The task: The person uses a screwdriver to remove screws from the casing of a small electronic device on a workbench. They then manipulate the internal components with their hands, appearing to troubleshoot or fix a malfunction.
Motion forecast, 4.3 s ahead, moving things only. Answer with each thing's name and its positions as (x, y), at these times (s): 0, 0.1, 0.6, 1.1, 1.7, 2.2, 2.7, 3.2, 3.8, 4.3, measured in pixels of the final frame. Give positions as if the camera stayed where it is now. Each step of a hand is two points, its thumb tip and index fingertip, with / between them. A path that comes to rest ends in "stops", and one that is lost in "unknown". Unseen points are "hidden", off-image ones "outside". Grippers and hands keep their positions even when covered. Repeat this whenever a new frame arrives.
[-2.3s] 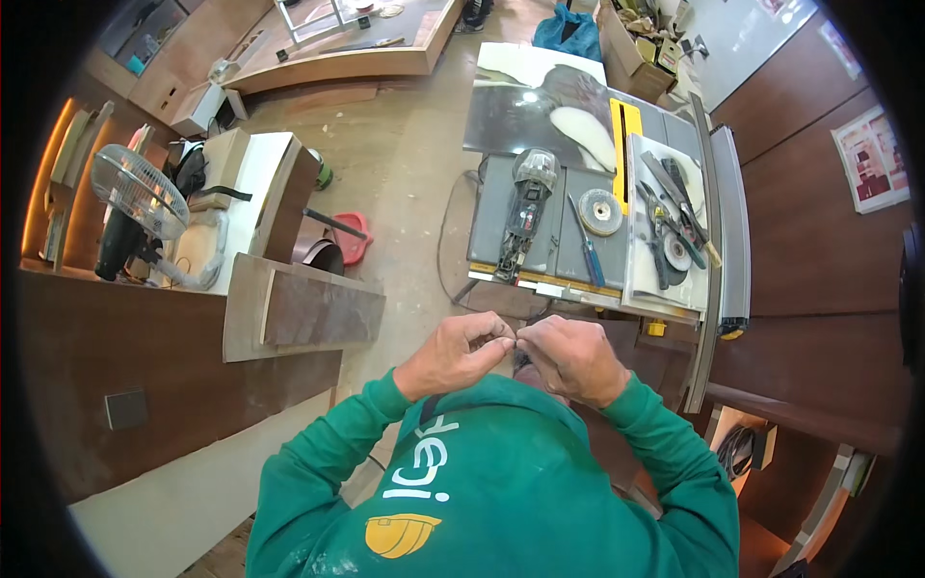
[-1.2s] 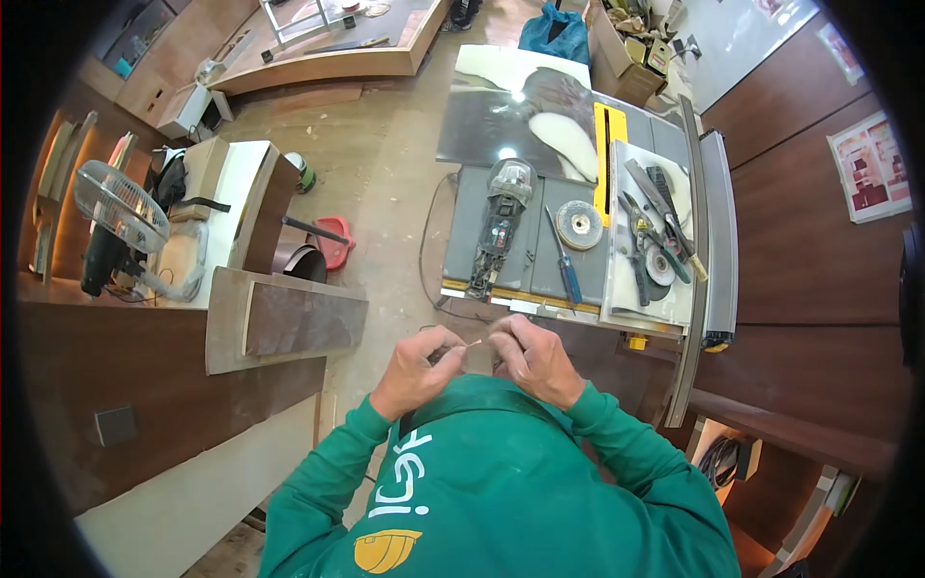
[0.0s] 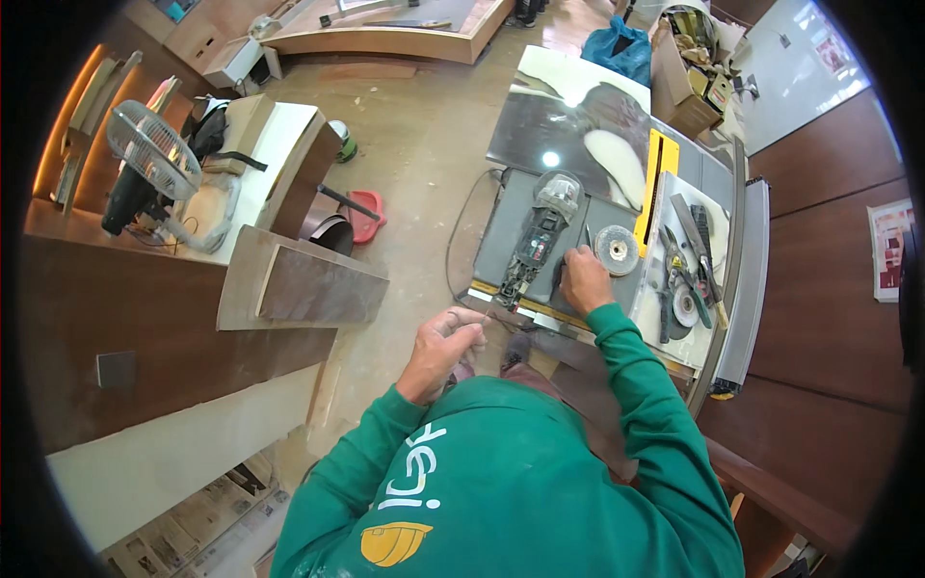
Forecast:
small electrical component with thin wires: (465, 321) (468, 317) (493, 313) (525, 324) (525, 320) (529, 335) (535, 354) (532, 350) (544, 353) (532, 363)
left hand: (476, 329)/(483, 321) (480, 326)/(487, 316) (502, 329)/(509, 317) (528, 339)/(537, 331) (520, 327)/(524, 320) (524, 339)/(528, 331) (528, 363)/(534, 349) (528, 359)/(525, 336) (536, 364)/(537, 354) (526, 364)/(527, 360)
right hand: (565, 273)/(570, 264) (564, 270)/(570, 261) (554, 308)/(553, 297) (551, 346)/(539, 329) (537, 338)/(542, 324) (542, 348)/(543, 341) (543, 367)/(543, 338) (545, 359)/(543, 352) (554, 354)/(554, 345) (552, 370)/(546, 363)

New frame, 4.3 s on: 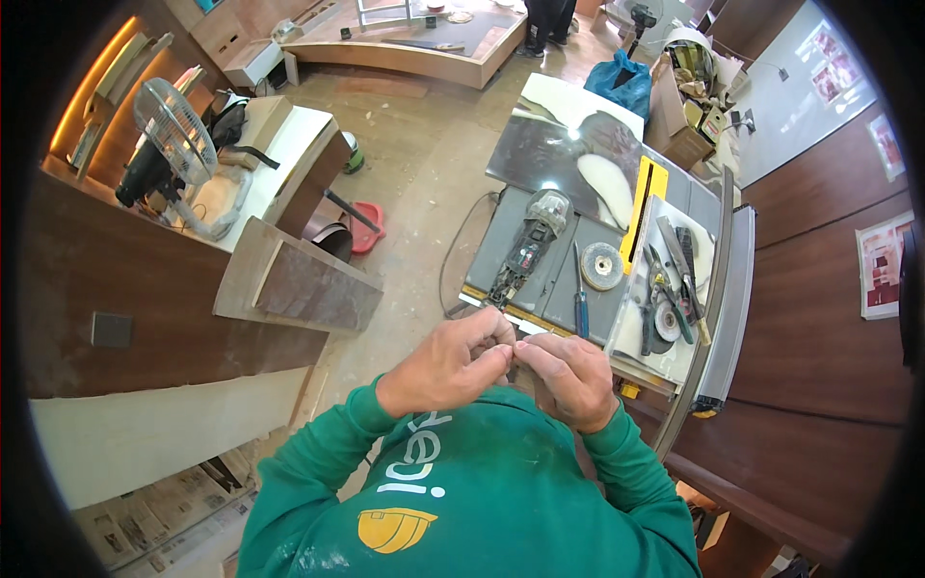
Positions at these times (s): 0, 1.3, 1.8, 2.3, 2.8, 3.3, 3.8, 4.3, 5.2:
small electrical component with thin wires: (513, 350) (505, 373) (501, 377) (498, 378) (505, 368) (493, 352) (498, 370) (500, 373) (486, 336)
left hand: (507, 350)/(508, 348) (498, 374)/(498, 366) (493, 376)/(491, 372) (493, 372)/(496, 379) (500, 368)/(499, 357) (485, 356)/(487, 345) (496, 375)/(499, 376) (496, 377)/(502, 378) (481, 336)/(485, 334)
right hand: (531, 359)/(525, 347) (514, 377)/(512, 375) (511, 381)/(510, 372) (510, 386)/(506, 371) (512, 370)/(518, 359) (504, 357)/(507, 351) (509, 378)/(505, 366) (513, 386)/(511, 373) (570, 292)/(568, 287)

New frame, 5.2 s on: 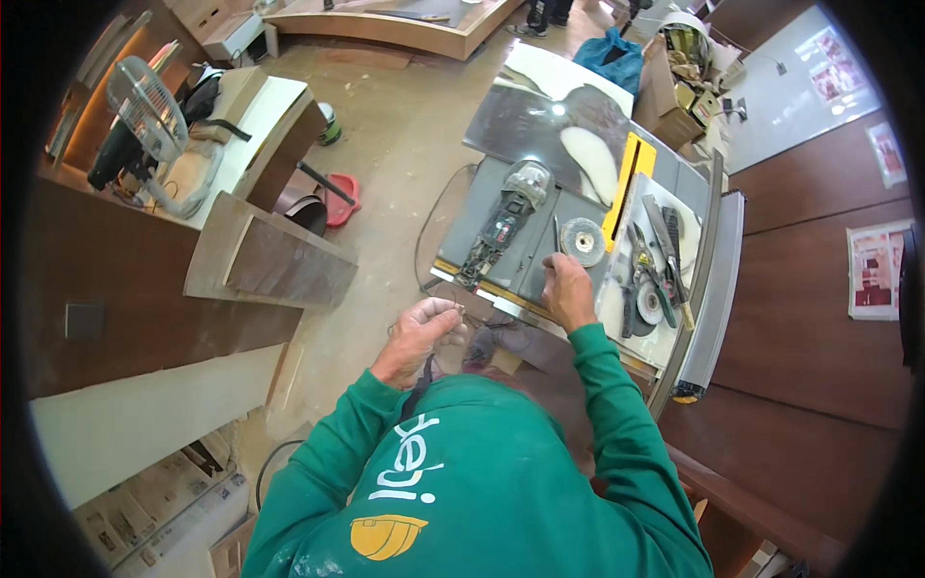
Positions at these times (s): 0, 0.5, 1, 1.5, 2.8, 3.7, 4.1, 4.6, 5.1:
small electrical component with thin wires: (460, 314) (458, 294) (454, 305) (457, 336) (479, 359) (476, 365) (486, 355) (490, 352) (501, 333)
left hand: (454, 313)/(459, 311) (453, 292)/(460, 290) (450, 293)/(458, 289) (458, 325)/(470, 318) (474, 353)/(475, 366) (476, 356)/(476, 364) (481, 359)/(476, 351) (485, 349)/(481, 342) (503, 319)/(508, 325)
right hand: (549, 269)/(548, 263) (528, 257)/(531, 249) (513, 268)/(510, 265) (500, 332)/(492, 313) (501, 360)/(491, 346) (503, 362)/(484, 340) (519, 345)/(506, 340) (508, 345)/(501, 358) (532, 335)/(514, 314)

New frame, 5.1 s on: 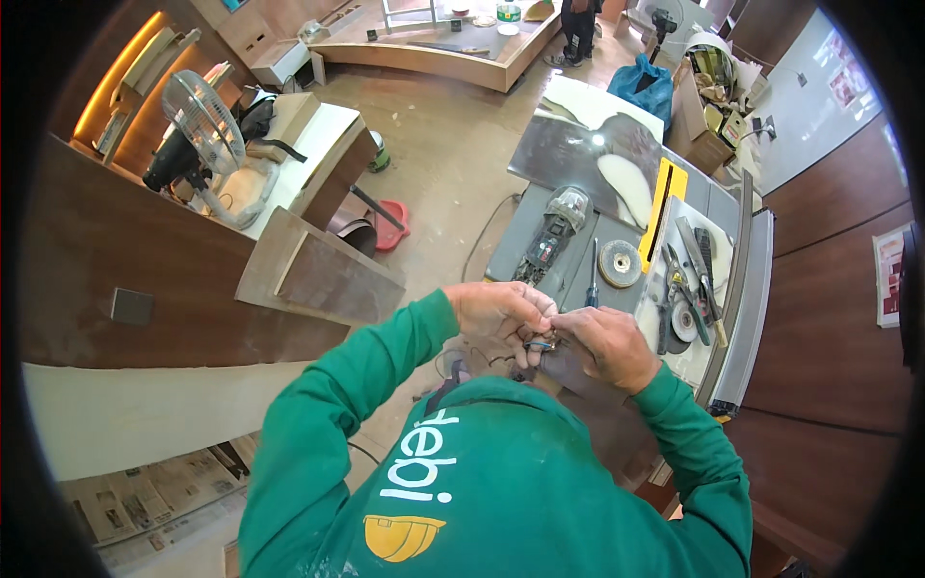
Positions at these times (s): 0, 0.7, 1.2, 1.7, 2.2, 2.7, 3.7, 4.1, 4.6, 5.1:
small electrical component with thin wires: (542, 340) (526, 344) (519, 349) (530, 361) (528, 358) (541, 346) (530, 353) (523, 354) (530, 337) (523, 333)
left hand: (544, 326)/(549, 333) (512, 338)/(513, 337) (510, 341)/(514, 337) (527, 348)/(525, 342) (526, 341)/(530, 344) (535, 334)/(536, 335) (525, 332)/(529, 334) (515, 339)/(527, 323) (524, 343)/(521, 318) (516, 320)/(518, 315)
right hand: (570, 343)/(554, 321) (552, 335)/(552, 332) (534, 337)/(526, 328) (539, 349)/(534, 336) (536, 353)/(538, 339) (548, 336)/(550, 337) (545, 347)/(534, 323) (537, 348)/(536, 337) (541, 336)/(542, 324) (535, 333)/(533, 311)

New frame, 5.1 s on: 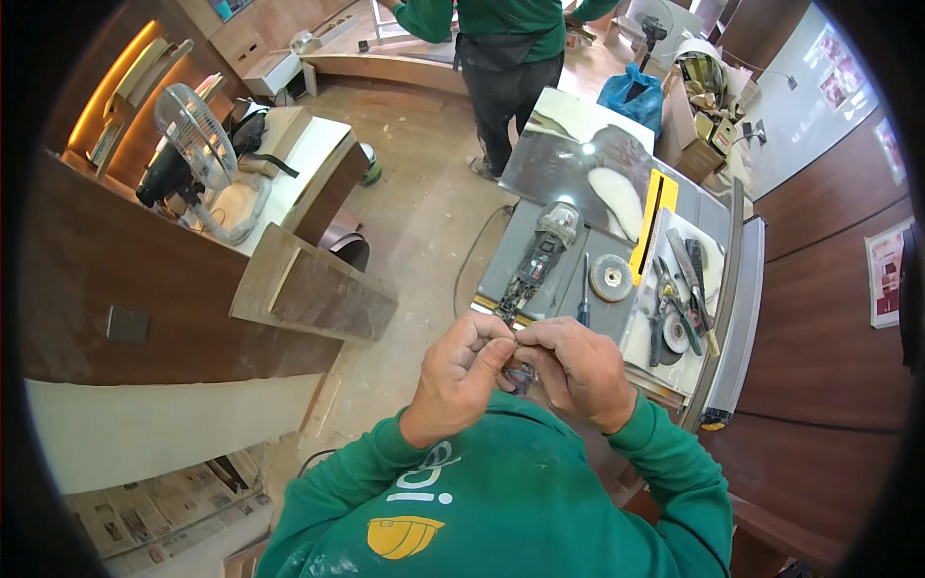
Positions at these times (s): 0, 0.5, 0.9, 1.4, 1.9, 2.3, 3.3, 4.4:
small electrical component with thin wires: (515, 355) (504, 381) (484, 403) (487, 375) (476, 406) (481, 401) (501, 372) (486, 396)
left hand: (507, 343)/(510, 338) (497, 346)/(507, 351) (484, 366)/(495, 382) (485, 375)/(486, 365) (480, 397)/(484, 398) (482, 388)/(491, 388) (495, 371)/(498, 364) (478, 367)/(486, 383)
right hand: (527, 355)/(525, 336) (522, 370)/(513, 344) (514, 393)/(496, 374) (510, 379)/(492, 368) (502, 394)/(485, 378) (505, 386)/(485, 375) (514, 363)/(505, 355) (504, 393)/(500, 380)

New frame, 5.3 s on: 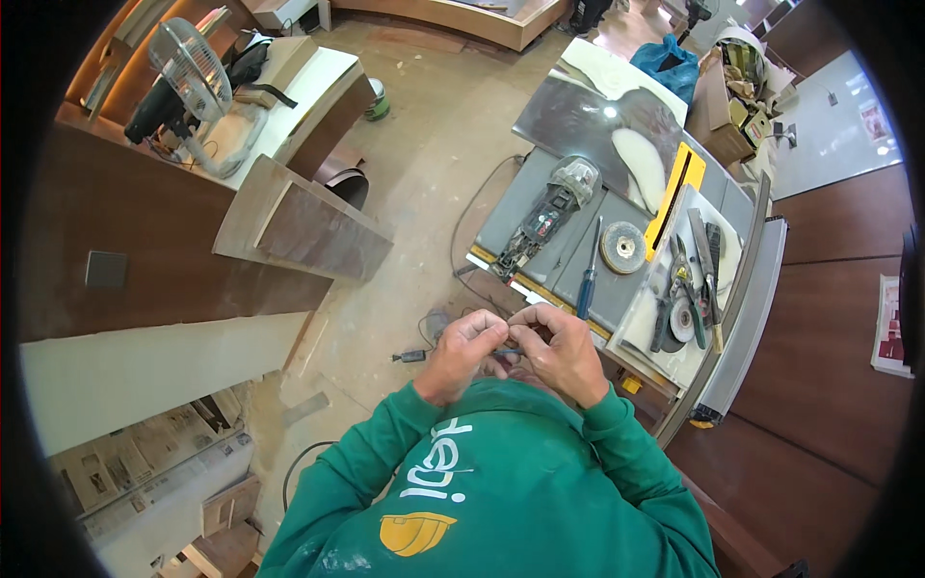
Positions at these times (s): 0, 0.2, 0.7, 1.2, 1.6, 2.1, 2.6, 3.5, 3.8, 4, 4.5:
blue-handled screwdriver: (590, 270) (590, 270) (590, 270) (590, 270) (590, 270) (590, 270) (590, 270) (590, 266) (591, 266) (594, 271) (575, 283)
small electrical component with thin wires: (507, 341) (513, 347) (516, 327) (513, 314) (494, 303) (494, 275) (503, 276) stops
left hand: (503, 327)/(509, 334) (509, 332)/(514, 341) (516, 341)/(509, 319) (504, 320)/(509, 314) (487, 303)/(490, 300) (490, 274)/(493, 274) (498, 275)/(499, 273) (506, 274)/(503, 272) (508, 266)/(507, 265) stops
right hand: (517, 334)/(516, 322) (522, 339)/(522, 334) (526, 306)/(526, 308) (522, 309)/(524, 303) (513, 300)/(512, 290) (540, 281)/(524, 258) (530, 280)/(529, 267) (571, 293)/(591, 283) (584, 295)/(606, 290) (596, 295)/(610, 293) (599, 308)/(611, 290)

